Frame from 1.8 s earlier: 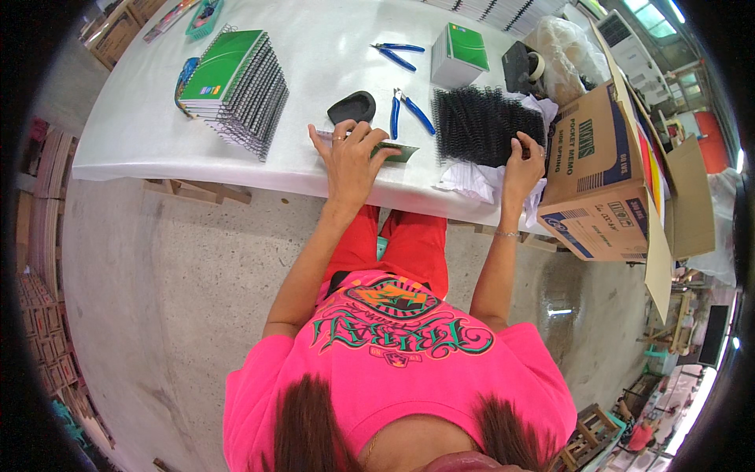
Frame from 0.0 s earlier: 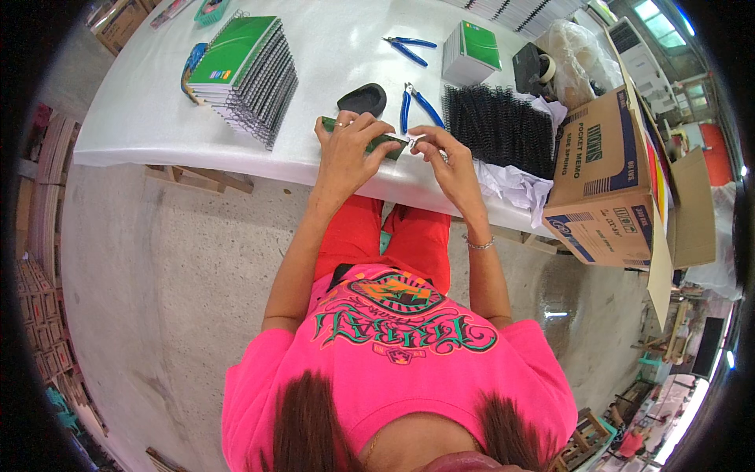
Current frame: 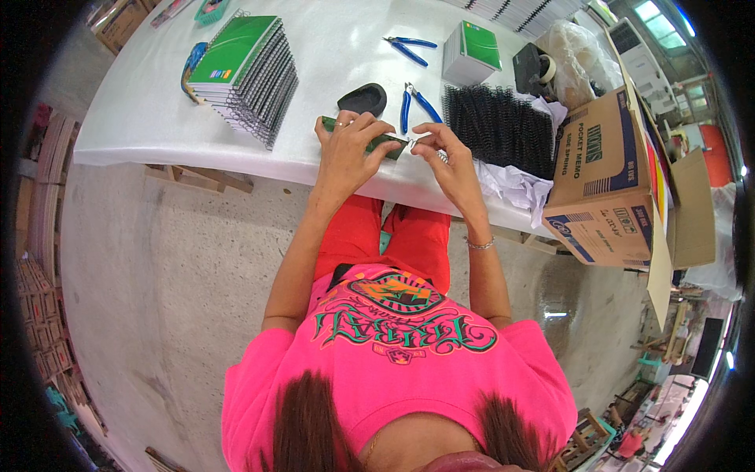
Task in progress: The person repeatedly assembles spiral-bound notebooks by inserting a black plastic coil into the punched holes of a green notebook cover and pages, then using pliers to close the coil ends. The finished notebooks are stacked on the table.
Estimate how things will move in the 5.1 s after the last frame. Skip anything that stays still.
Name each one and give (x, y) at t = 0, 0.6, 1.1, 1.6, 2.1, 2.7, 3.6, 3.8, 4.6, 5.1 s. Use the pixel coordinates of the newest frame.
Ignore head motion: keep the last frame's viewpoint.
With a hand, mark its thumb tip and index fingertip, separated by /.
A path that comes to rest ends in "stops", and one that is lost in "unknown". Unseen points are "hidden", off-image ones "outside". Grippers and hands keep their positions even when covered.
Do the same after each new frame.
green pocket notebook: (366, 136) (366, 139) (350, 143) (348, 142) (358, 147) (366, 147) (369, 151) stops
black spiral coil: (440, 155) (450, 158) (422, 161) (412, 167) (413, 180) (409, 179) (405, 174) (406, 172) (392, 165) (382, 153)
black rubber pad: (362, 100) (362, 100) (361, 104) (416, 129) (401, 151) (408, 156) (406, 142) (405, 144) (392, 133) (392, 120)
left hand: (396, 146)/(389, 134) (393, 146)/(389, 118) (365, 148)/(333, 129) (362, 152)/(326, 118) (369, 158)/(344, 121) (378, 161)/(351, 101) (374, 163)/(353, 105) stops
right hand: (420, 147)/(415, 140) (410, 138)/(416, 138) (380, 116)/(377, 98) (446, 124)/(435, 128) (410, 168)/(418, 161) (419, 173)/(425, 168) (417, 161)/(424, 155) (418, 163)/(425, 160) (402, 149)/(410, 144) (388, 135)/(403, 129)

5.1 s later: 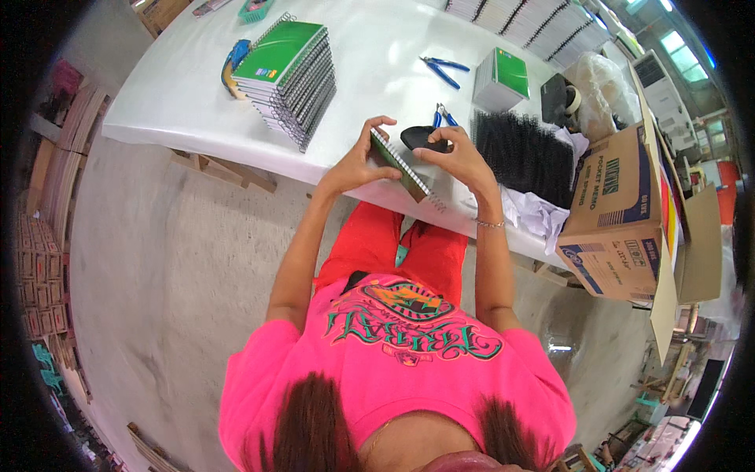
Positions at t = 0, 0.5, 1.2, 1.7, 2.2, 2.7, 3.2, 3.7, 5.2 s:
green pocket notebook: (400, 166) (405, 151) (399, 147) (393, 134) (394, 131) (393, 128) (394, 128) (393, 128) (271, 47)
black spiral coil: (409, 170) (410, 140) (399, 128) (396, 125) (393, 121) (393, 119) (391, 119) (392, 119) (296, 44)
black rubber pad: (423, 139) (420, 110) stops
blue-handled pliers: (444, 117) (444, 117) (491, 139) (421, 180) (392, 165) (376, 161) (375, 161) (383, 172) (436, 145)
left hand: (399, 182)/(391, 123) (403, 154)/(378, 121) (377, 141)/(371, 138) (375, 141)/(365, 136) (372, 135)/(368, 126) (360, 139)/(366, 126) (361, 140)/(364, 126) (363, 142)/(367, 130) (312, 9)/(326, 22)
right hand: (417, 153)/(432, 148) (425, 121)/(446, 100) (492, 138)/(502, 111) (439, 167)/(402, 155) (384, 188)/(400, 148) (374, 180)/(386, 145) (374, 179)/(385, 146) (384, 167)/(364, 176) (422, 153)/(441, 135)

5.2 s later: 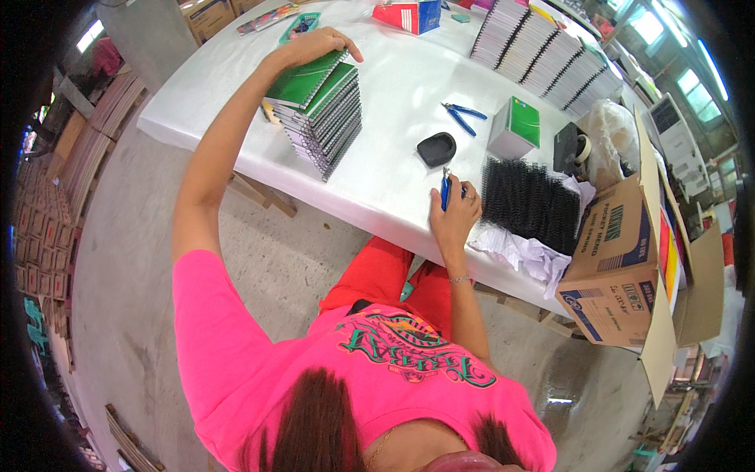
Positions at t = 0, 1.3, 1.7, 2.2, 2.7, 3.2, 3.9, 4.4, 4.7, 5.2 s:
green pocket notebook: (304, 80) (316, 88) (325, 83) stops
green pocket notebook: (525, 122) (525, 122) (524, 120) (489, 126) (407, 183) (406, 196) (402, 197) stops
left hand: (343, 47)/(355, 61) (352, 60)/(363, 70) (391, 61)/(400, 56) (452, 161)/(475, 142) (399, 184)/(407, 176) (398, 198)/(406, 191) (400, 202)/(407, 194) (403, 206)/(409, 194) (426, 220)/(412, 196) (431, 220)/(410, 196)
right hand: (434, 193)/(453, 177) (434, 194)/(453, 178) (525, 128)/(541, 127) (512, 144)/(518, 130) (538, 214)/(552, 211) (527, 224)/(539, 212) (536, 223)/(541, 221) (535, 221)/(541, 222) (547, 216)/(549, 216) (550, 217)/(557, 216)

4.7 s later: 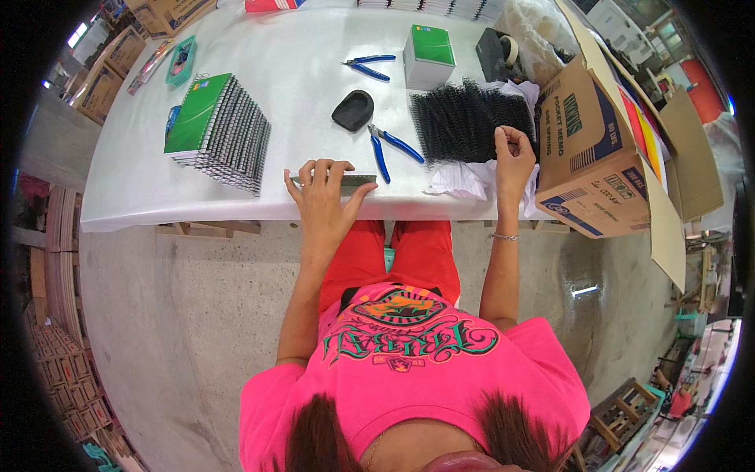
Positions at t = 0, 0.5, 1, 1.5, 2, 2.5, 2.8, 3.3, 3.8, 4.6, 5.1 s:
black spiral coil: hidden hidden (473, 140) (412, 172) (413, 172) (410, 174) (418, 172) (408, 183) (402, 187) (402, 194) (395, 191)
black rubber pad: (353, 110) (353, 110) (353, 110) (353, 110) (353, 110) (353, 110) (353, 110) (360, 109) (382, 146) (382, 149) (376, 165)
left hand: (372, 187)/(347, 169) (377, 185)/(346, 171) (380, 181)/(347, 169) (378, 178)/(349, 167) (379, 177)/(350, 166) (376, 177)/(348, 163) (366, 174)/(338, 152) (356, 179)/(321, 159) (349, 179)/(313, 155) (351, 185)/(316, 151) (356, 187)/(304, 135)
right hand: (497, 131)/(500, 131) (501, 131)/(508, 128) (494, 127)/(484, 116) (384, 173)/(390, 161) (390, 171)/(389, 158) (385, 170)/(385, 163) (381, 164)/(384, 160) (361, 130)/(367, 109) (415, 152)/(393, 147) (392, 172)/(395, 165) (389, 176)/(393, 170)

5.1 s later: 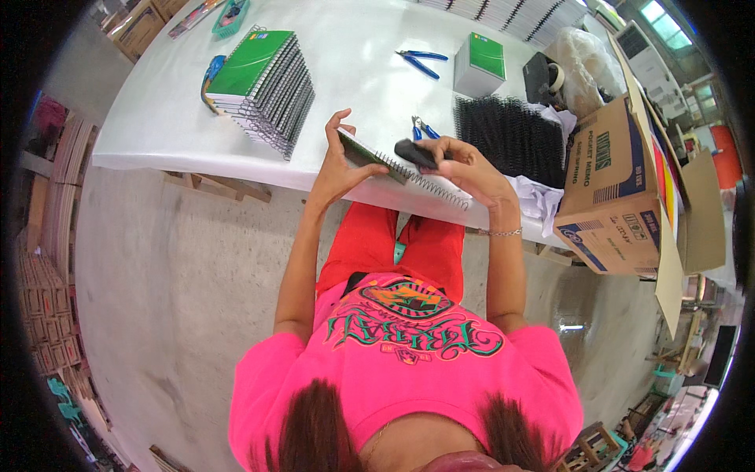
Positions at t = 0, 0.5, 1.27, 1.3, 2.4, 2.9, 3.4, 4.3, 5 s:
green pocket notebook: (374, 158) (375, 157) (375, 160) (373, 160) (371, 140) (371, 141) (377, 137) (361, 133) (247, 56)
black spiral coil: (426, 184) (411, 175) (401, 174) (400, 174) (377, 126) (378, 128) (380, 126) (364, 113) (229, 35)
black rubber pad: (418, 153) (400, 147) (383, 144) (380, 143) (395, 112) stops
blue-handled pliers: (422, 131) (422, 131) (422, 131) (422, 131) (421, 140) (441, 133) (356, 173) (413, 160) (432, 136)
left hand: (386, 172)/(346, 111) (387, 177)/(355, 118) (386, 176)/(356, 120) (386, 176)/(357, 120) (347, 139)/(336, 126) (346, 142)/(342, 132) (345, 148)/(345, 133) (337, 139)/(333, 126) (209, 62)/(202, 63)
right hand: (427, 167)/(429, 163) (412, 164)/(410, 156) (394, 157)/(395, 151) (393, 162)/(393, 155) (408, 156)/(432, 124) (425, 148)/(453, 116) (355, 188)/(362, 157) (400, 152)/(407, 143) (432, 129)/(445, 108)

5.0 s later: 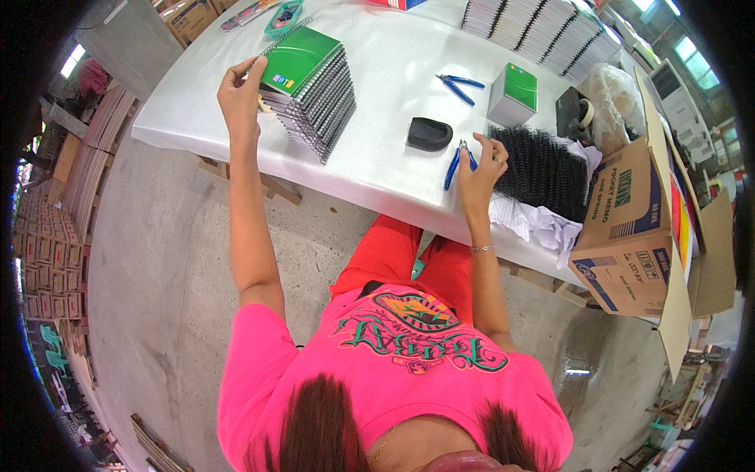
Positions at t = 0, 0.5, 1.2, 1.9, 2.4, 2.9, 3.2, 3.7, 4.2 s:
green pocket notebook: (521, 86) (521, 86) (523, 85) (424, 160) (386, 163) stops
black spiral coil: (283, 38) (284, 51) stops
left hand: (263, 60)/(255, 60) (266, 71)/(263, 75) (351, 99)/(354, 99) (409, 161)/(421, 151) (381, 166)/(389, 157) (387, 173)/(390, 159) (415, 183)/(394, 161) (424, 177)/(395, 163) (425, 178)/(396, 160)
right hand: (463, 154)/(477, 135) (518, 106)/(534, 99) (526, 100)/(537, 103) (493, 172)/(498, 153) (556, 191)/(569, 190) (555, 194)/(563, 191) (555, 190)/(561, 193) (574, 173)/(580, 171) (583, 188)/(588, 182)

